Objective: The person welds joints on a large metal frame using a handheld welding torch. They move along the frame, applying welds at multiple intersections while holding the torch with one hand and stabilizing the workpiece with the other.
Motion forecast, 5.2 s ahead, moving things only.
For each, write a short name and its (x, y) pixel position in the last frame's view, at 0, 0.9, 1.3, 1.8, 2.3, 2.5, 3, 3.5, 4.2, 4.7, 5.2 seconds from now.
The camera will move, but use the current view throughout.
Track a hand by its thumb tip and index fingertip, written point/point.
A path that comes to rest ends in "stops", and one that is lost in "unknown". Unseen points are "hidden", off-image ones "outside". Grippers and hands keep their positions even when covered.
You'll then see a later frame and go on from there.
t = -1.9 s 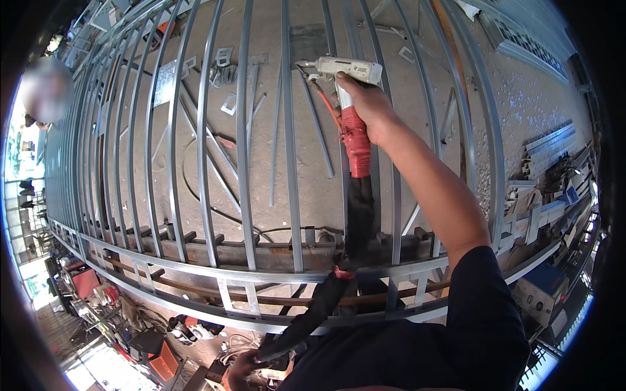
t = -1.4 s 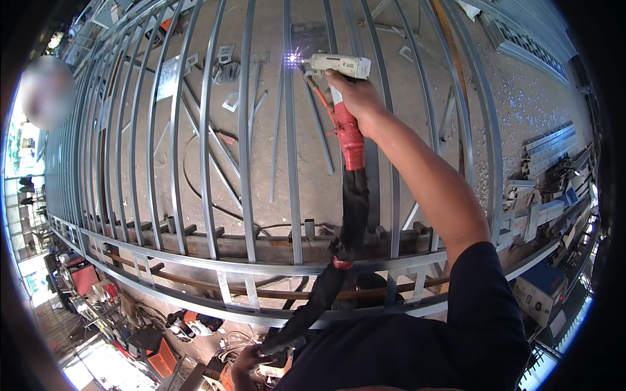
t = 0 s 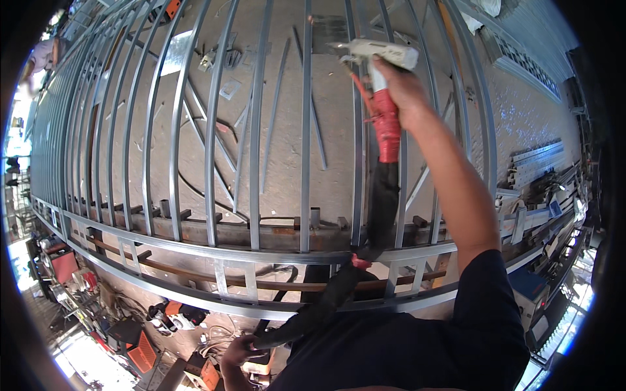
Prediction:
white welding torch with red-taped grip: (379, 63) (355, 15) (356, 10) (356, 10) (360, 10) (346, 2) (350, 40) (355, 42) (352, 40) (352, 42) (346, 39)
black-sleeved welding hose: (359, 264) (390, 201) (375, 198) (370, 200) (375, 205) (376, 208) (392, 255) (393, 265) (387, 265) (385, 269) (390, 276)
left hand: (265, 354)/(262, 343) (290, 344)/(292, 332) (284, 345)/(285, 332) (278, 346)/(280, 331) (279, 346)/(280, 332) (279, 346)/(279, 334) (272, 349)/(273, 338) stops
right hand: (372, 58)/(370, 64) (339, 16)/(352, 26) (337, 17)/(352, 23) (339, 17)/(351, 22) (340, 16)/(354, 21) (326, 8)/(343, 12) (336, 46)/(351, 55) (339, 52)/(354, 62) (338, 52)/(350, 62) (338, 55)/(351, 64) (327, 48)/(352, 50)

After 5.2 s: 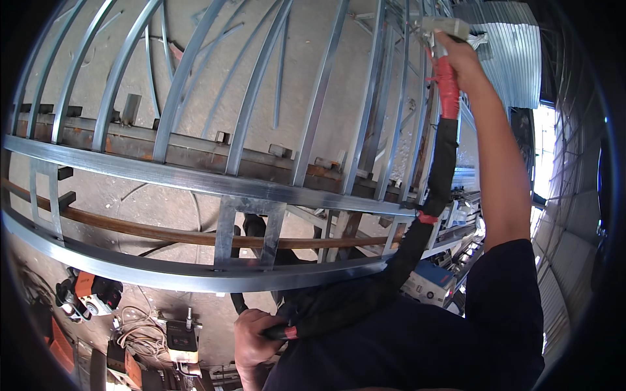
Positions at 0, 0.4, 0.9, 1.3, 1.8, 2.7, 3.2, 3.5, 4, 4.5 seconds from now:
white welding torch with red-taped grip: (444, 34) (486, 58) (517, 161) (488, 241) (446, 252) (433, 240) (434, 242) (433, 243) (433, 245) hidden
black-sleeved welding hose: (425, 221) (439, 238) (441, 277) (430, 307) (376, 300) (362, 309) (361, 313) stops
left hand: (282, 335)/(281, 323) (292, 333)/(290, 321) (322, 340)/(323, 328) (359, 323)/(363, 314) (324, 301)/(326, 295) (307, 292)/(308, 287) stops
right hand: (432, 30)/(434, 40) (486, 57)/(479, 61) (519, 169)/(510, 158) (488, 247)/(484, 236) (443, 258)/(448, 247) (426, 247)/(440, 237) stops

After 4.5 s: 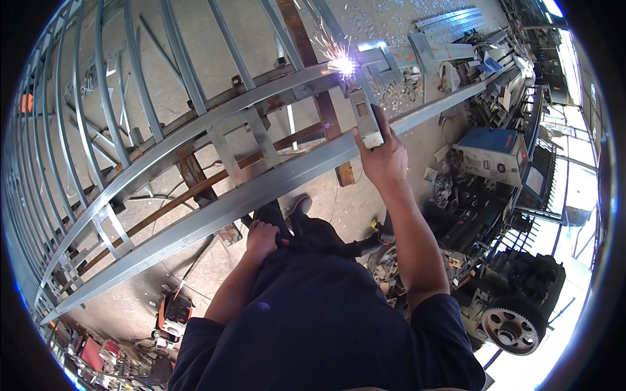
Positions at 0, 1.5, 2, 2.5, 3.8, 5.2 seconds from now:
white welding torch with red-taped grip: hidden (406, 90) (406, 90) (407, 93) (411, 101) (497, 48)
black-sleeved welding hose: (369, 243) (381, 231) (380, 232) (381, 232) (382, 236) (401, 187)
left hand: (273, 243)/(275, 237) (280, 238)/(280, 233) (277, 237)/(279, 233) (279, 237)/(280, 233) (285, 237)/(278, 230) (293, 243)/(283, 232)

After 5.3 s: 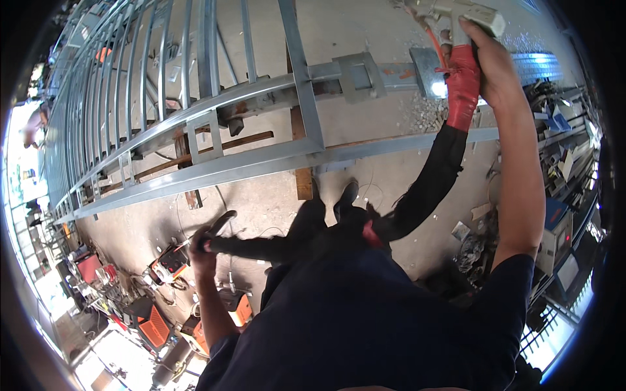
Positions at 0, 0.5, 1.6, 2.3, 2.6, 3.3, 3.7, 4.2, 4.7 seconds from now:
white welding torch with red-taped grip: (462, 22) (387, 7) (332, 10) (335, 8) (334, 8) (330, 6) (328, 3) outside outside
black-sleeved welding hose: (372, 233) (264, 214) (171, 150) (177, 176) (177, 176) (171, 175) (170, 175) (175, 180) (385, 230)
left hand: (216, 238)/(207, 227) (162, 254)/(156, 241) (115, 146)/(117, 141) (124, 167)/(126, 163) (125, 167)/(126, 163) (119, 169)/(122, 164) (116, 172)/(119, 166) (115, 177)/(120, 170) (144, 223)/(151, 206)
right hand: (459, 20)/(449, 25) outside/(371, 7) (318, 8)/(315, 19) (323, 11)/(320, 17) (321, 11)/(319, 18) (317, 9)/(311, 20) (315, 7)/(308, 18) (315, 4)/(310, 13) outside

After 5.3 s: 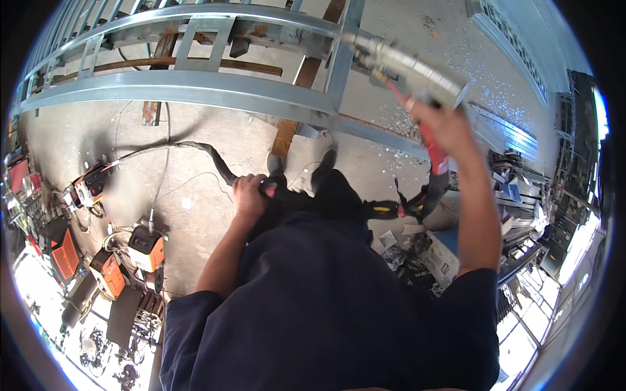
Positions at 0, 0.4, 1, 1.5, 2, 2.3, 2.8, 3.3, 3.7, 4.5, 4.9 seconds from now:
white welding torch with red-taped grip: (419, 78) (396, 132) (386, 142) (385, 145) (387, 148) (388, 152) (388, 155) (389, 160) (391, 163) (394, 175) (392, 174)
black-sleeved welding hose: (377, 210) (363, 245) (362, 248) (364, 249) (364, 249) (364, 250) (364, 251) (363, 253) stops
left hand: (269, 184)/(263, 179) (267, 212)/(268, 206) (269, 214)/(272, 208) stops
right hand: (410, 101)/(412, 91) (382, 158)/(387, 147) (376, 166)/(382, 150) (373, 167)/(382, 146) (375, 170)/(384, 150) (375, 174)/(384, 151) (377, 177)/(385, 156) (377, 181)/(386, 161) (378, 183)/(387, 166) (380, 195)/(391, 179) (378, 194)/(389, 177)

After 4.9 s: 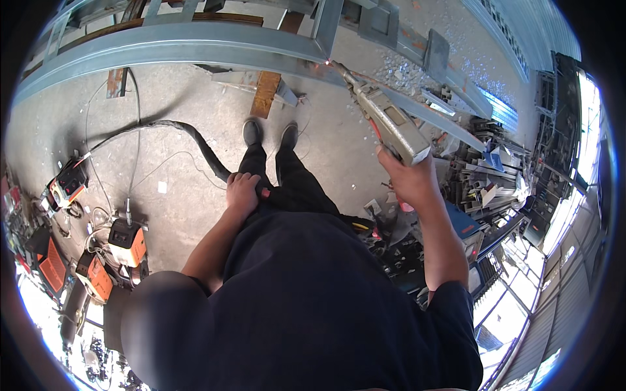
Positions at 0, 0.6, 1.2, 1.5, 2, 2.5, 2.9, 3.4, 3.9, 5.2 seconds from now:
right hand: (380, 149)/(389, 130) (379, 146)/(391, 116) (377, 147)/(387, 118) (378, 146)/(390, 113) (378, 146)/(390, 115) (379, 149)/(389, 124) stops

